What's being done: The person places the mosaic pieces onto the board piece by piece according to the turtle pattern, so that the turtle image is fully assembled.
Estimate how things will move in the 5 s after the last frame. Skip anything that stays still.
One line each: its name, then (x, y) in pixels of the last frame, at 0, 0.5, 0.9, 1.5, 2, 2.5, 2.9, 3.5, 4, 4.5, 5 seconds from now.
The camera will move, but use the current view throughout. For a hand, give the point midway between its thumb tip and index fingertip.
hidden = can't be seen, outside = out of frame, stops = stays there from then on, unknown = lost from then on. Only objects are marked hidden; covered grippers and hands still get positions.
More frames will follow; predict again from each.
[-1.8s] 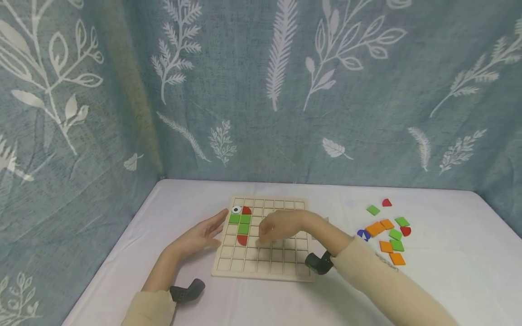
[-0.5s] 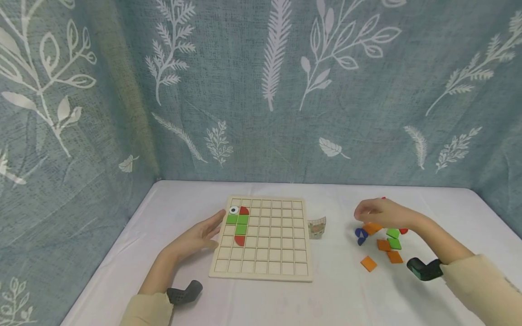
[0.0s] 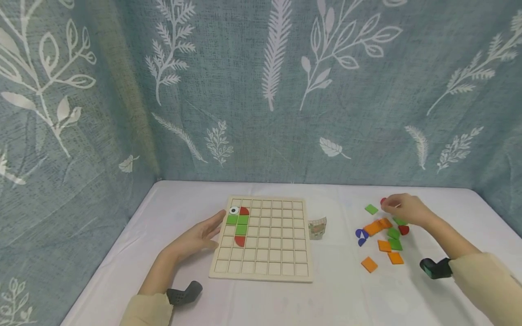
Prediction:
red quarter-circle tile: (383, 201) (385, 199) (385, 197) (384, 198) (385, 199) (383, 200) (381, 198) (378, 194) (356, 197) (318, 200) (286, 207)
right hand: (367, 208) (368, 201) (364, 201) (367, 202) (370, 203) (368, 202) (366, 199) (361, 196) (340, 198) (304, 200) (275, 207)

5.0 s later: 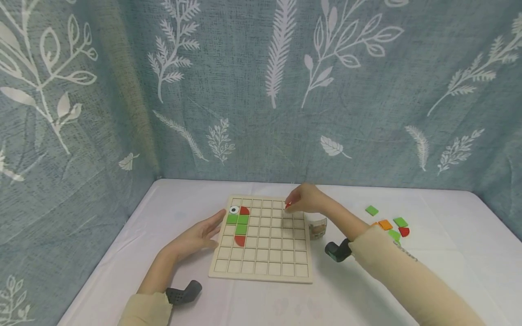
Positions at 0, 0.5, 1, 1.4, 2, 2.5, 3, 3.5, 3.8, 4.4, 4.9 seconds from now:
red quarter-circle tile: (288, 205) (264, 213) (258, 215) (256, 216) (254, 217) (255, 217) (255, 217) (255, 217) (256, 218) stops
right hand: (276, 207) (252, 214) (245, 217) (244, 218) (244, 218) (244, 218) (245, 217) (246, 217) (246, 219) (249, 219) (269, 222)

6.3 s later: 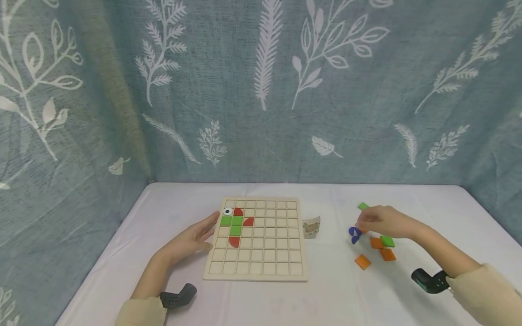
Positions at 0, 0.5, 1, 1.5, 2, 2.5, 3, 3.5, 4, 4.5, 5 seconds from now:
orange square tile: (359, 223) (359, 223) (364, 229) (364, 226) (360, 221) (340, 219) (310, 212) (287, 214) (263, 225) (250, 230) (246, 230)
right hand: (343, 225) (349, 226) (349, 229) (347, 227) (345, 221) (327, 218) (298, 211) (275, 213) (253, 223) (237, 229) (236, 230)

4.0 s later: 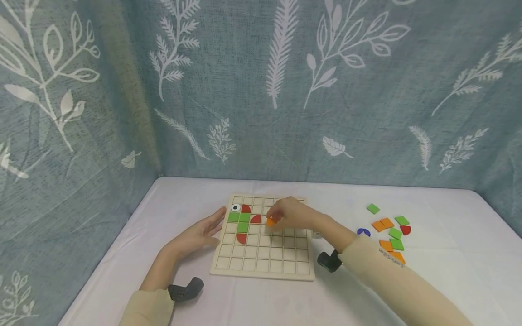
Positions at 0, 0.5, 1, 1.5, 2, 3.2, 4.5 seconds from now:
orange square tile: (271, 223) (257, 228) stops
right hand: (260, 221) (244, 226) (243, 227) (243, 228) (246, 232) (278, 242) (357, 250)

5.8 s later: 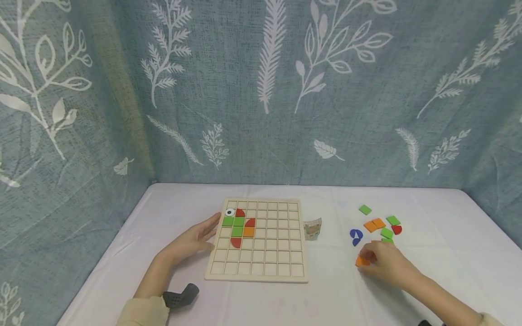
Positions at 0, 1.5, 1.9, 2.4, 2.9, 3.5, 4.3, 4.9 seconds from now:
orange square tile: (362, 262) (366, 258) (348, 254) (318, 243) (291, 240) (258, 237) (245, 242) (245, 242)
right hand: (346, 261) (351, 259) (334, 253) (306, 242) (280, 241) (248, 237) (236, 241) (236, 241)

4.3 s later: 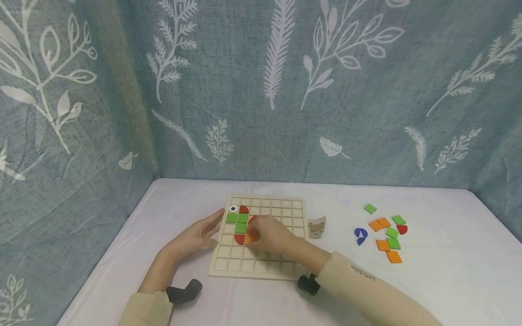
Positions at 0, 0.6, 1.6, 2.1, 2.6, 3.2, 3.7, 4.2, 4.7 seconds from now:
right hand: (239, 238) (239, 238) (238, 238) (247, 250) (270, 256) (310, 246) (351, 252) (376, 253) (379, 245)

